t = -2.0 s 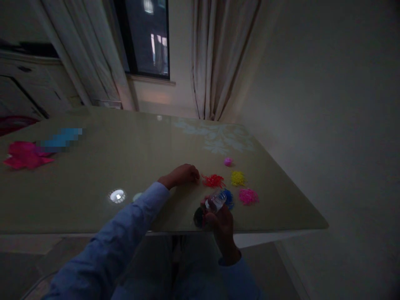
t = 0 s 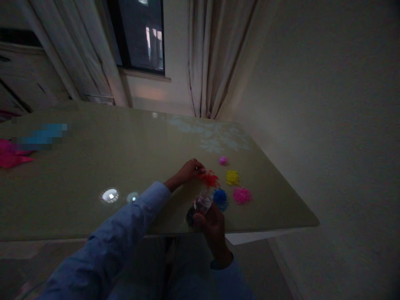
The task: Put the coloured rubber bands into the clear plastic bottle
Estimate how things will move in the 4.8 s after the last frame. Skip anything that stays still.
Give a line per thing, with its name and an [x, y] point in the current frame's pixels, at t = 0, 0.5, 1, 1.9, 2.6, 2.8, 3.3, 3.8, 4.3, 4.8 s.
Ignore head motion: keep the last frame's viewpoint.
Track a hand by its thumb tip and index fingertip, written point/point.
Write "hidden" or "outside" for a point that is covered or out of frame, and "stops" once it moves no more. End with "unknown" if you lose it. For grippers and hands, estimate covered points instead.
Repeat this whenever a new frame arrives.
clear plastic bottle: [199, 210] [198, 206] [193, 196] [190, 194] [189, 195] [189, 195] [191, 195] [192, 193] [194, 191] [195, 187]
bunch of red rubber bands: [204, 176] [202, 173] [188, 164] [190, 175] [189, 178] [189, 179] [190, 183] hidden hidden hidden
left hand: [204, 171]/[204, 173] [207, 168]/[200, 175] [191, 165]/[190, 168] [195, 172]/[195, 177] [195, 173]/[193, 182] [193, 174]/[191, 180] [189, 178]/[190, 182] [188, 178]/[192, 183] [191, 179]/[193, 180] [191, 193]/[192, 173]
right hand: [194, 214]/[197, 199] [193, 210]/[194, 201] [186, 199]/[189, 195] [184, 196]/[189, 192] [184, 198]/[189, 191] [184, 198]/[189, 191] [184, 198]/[189, 191] [186, 196]/[190, 190] [188, 196]/[193, 188] [189, 194]/[190, 188]

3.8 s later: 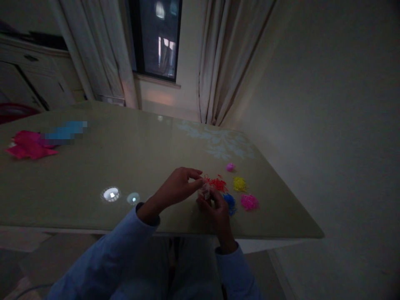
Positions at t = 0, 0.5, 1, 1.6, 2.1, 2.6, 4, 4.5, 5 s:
clear plastic bottle: [204, 196] [207, 194] [207, 190] [183, 186] [184, 187] [183, 187] [183, 186] [184, 185] [196, 182]
bunch of red rubber bands: hidden hidden hidden hidden hidden hidden [220, 179] [220, 176] [217, 169]
left hand: [204, 181]/[206, 186] [207, 181]/[208, 183] [208, 195]/[207, 176] [187, 187]/[183, 177] [187, 187]/[183, 176] [187, 187]/[183, 177] [187, 187]/[183, 177] [188, 187]/[185, 177] [203, 183]/[199, 174]
right hand: [199, 198]/[202, 193] [200, 198]/[204, 191] [202, 196]/[203, 190] [223, 186]/[224, 176] [223, 189]/[230, 192] [217, 191]/[226, 189] [221, 182]/[223, 185] [221, 177]/[222, 181] [220, 171]/[219, 173]

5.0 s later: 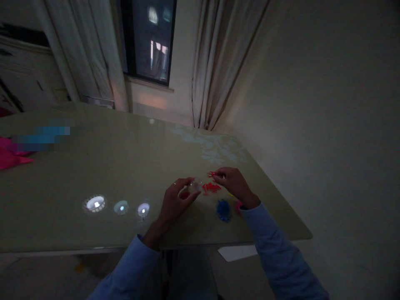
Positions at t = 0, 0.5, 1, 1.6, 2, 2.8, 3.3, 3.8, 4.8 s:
clear plastic bottle: [191, 190] [194, 188] [195, 189] [195, 191] [194, 191] [195, 191] [195, 190] [193, 191] [201, 195]
bunch of red rubber bands: [212, 175] [208, 175] [206, 181] [203, 182] [201, 181] [201, 182] hidden hidden hidden
left hand: [198, 191]/[194, 180] [200, 191]/[196, 180] [200, 191]/[198, 180] [201, 192]/[199, 181] [201, 192]/[198, 182] [203, 194]/[199, 184] [202, 194]/[197, 183] [202, 194]/[197, 183] [201, 201]/[194, 182]
right hand: [214, 177]/[214, 179] [211, 178]/[212, 180] [209, 183]/[212, 184] [205, 184]/[210, 186] [204, 183]/[204, 188] [203, 186]/[204, 190] [208, 179]/[206, 179] [209, 176]/[210, 180] [199, 194]/[199, 186]

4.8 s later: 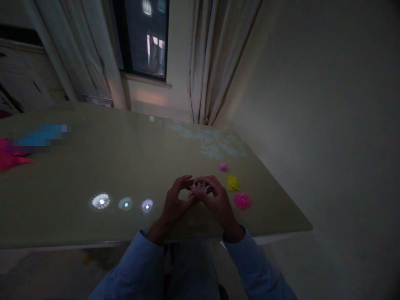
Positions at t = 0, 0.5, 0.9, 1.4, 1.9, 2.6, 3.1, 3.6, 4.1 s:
clear plastic bottle: [198, 189] [221, 192] [227, 201] [226, 207] [218, 208] [208, 206] [207, 207] [205, 206] [203, 195]
bunch of red rubber bands: hidden hidden hidden hidden hidden hidden [209, 177] [206, 173] [188, 167]
left hand: [199, 195]/[192, 177] [196, 182]/[195, 176] [206, 189]/[205, 181] [201, 181]/[201, 177] [200, 184]/[200, 185] [206, 183]/[207, 185] [207, 180]/[207, 182] [207, 172]/[204, 175] [191, 167]/[190, 174]
right hand: [196, 189]/[196, 181] [229, 182]/[227, 178] [232, 197]/[229, 190] [235, 200]/[230, 190] [222, 200]/[217, 193] [211, 200]/[206, 192] [212, 200]/[206, 192] [209, 197]/[204, 190] [200, 191]/[200, 184]

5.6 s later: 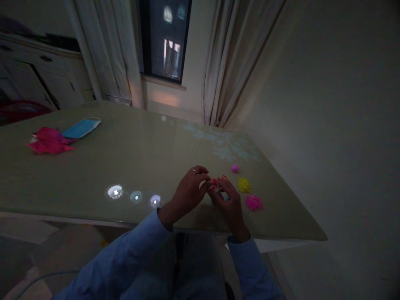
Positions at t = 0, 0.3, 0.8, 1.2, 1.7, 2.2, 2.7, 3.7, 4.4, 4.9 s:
clear plastic bottle: [215, 193] [215, 193] [213, 194] [211, 193] [209, 192] [196, 190] [189, 187] stops
left hand: [210, 182]/[212, 183] [210, 186]/[210, 188] [214, 186]/[211, 189] [215, 181]/[213, 182] [204, 188]/[202, 176] [199, 200]/[197, 188] [190, 195]/[186, 185] stops

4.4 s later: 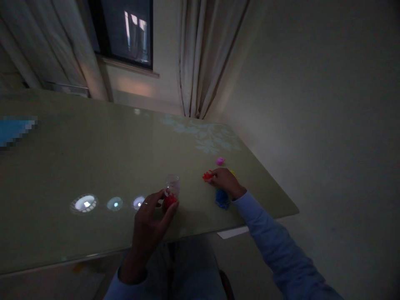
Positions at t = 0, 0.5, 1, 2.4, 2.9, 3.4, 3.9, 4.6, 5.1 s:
clear plastic bottle: [171, 193] [171, 192] [170, 191] [175, 192] [175, 195] [179, 198] [202, 203] [205, 207] [204, 209]
bunch of red rubber bands: [209, 176] [210, 173] [210, 166] [181, 184] hidden hidden hidden hidden hidden
left hand: [174, 203]/[167, 193] [173, 202]/[167, 192] [172, 199]/[166, 190] [175, 199]/[171, 187] [176, 202]/[171, 190] [177, 208]/[172, 194] [173, 188]/[172, 180] [204, 178]/[204, 176] [200, 176]/[204, 176]
right hand: [209, 179]/[210, 180] [211, 176]/[212, 180] [211, 167]/[211, 171] [184, 184]/[183, 186] [186, 184]/[186, 186] [176, 210]/[181, 185] [198, 206]/[198, 193] [200, 214]/[199, 202] [199, 217]/[199, 202]

